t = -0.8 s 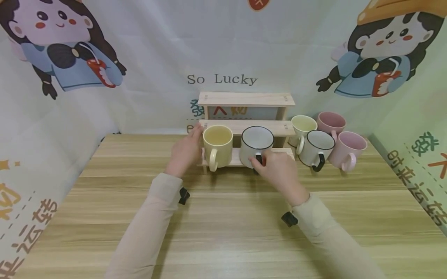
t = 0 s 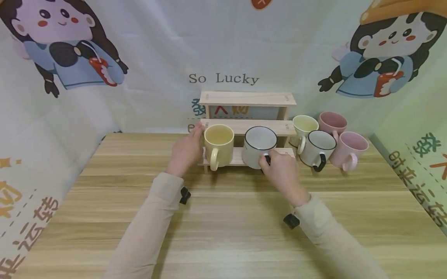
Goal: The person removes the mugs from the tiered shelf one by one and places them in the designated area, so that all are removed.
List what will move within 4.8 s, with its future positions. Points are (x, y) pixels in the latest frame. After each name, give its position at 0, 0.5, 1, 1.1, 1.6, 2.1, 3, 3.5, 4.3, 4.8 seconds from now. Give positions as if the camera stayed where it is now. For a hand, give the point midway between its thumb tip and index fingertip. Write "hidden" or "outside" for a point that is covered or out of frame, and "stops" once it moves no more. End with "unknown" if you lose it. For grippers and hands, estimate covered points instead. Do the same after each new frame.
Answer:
large white mug with black rim and handle: (260, 147) (265, 149) (278, 152) (282, 152) (305, 154) (317, 158) (314, 167) stops
right hand: (258, 158) (266, 160) (279, 161) (283, 162) (304, 165) (316, 168) (311, 173) (310, 175) (310, 174) (300, 170)

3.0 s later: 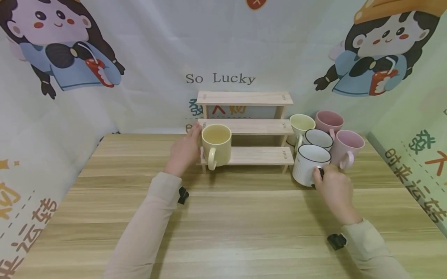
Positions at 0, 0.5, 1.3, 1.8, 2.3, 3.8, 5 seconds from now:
large yellow mug: (217, 145) (217, 145) (217, 145) (217, 145) (217, 145) (221, 145) (228, 153)
right hand: (309, 171) (307, 174) (307, 173) (297, 168) (265, 166) (222, 163) (230, 162)

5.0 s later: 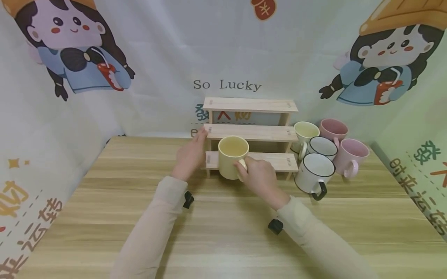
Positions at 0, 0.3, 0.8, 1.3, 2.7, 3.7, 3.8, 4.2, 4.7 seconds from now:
large yellow mug: (233, 157) (240, 165) (263, 174) (304, 184) (352, 186) (350, 177) (349, 175) (348, 172) (347, 171)
right hand: (235, 167) (244, 172) (270, 182) (310, 195) (352, 190) (346, 184) (344, 183) (340, 182) (337, 180)

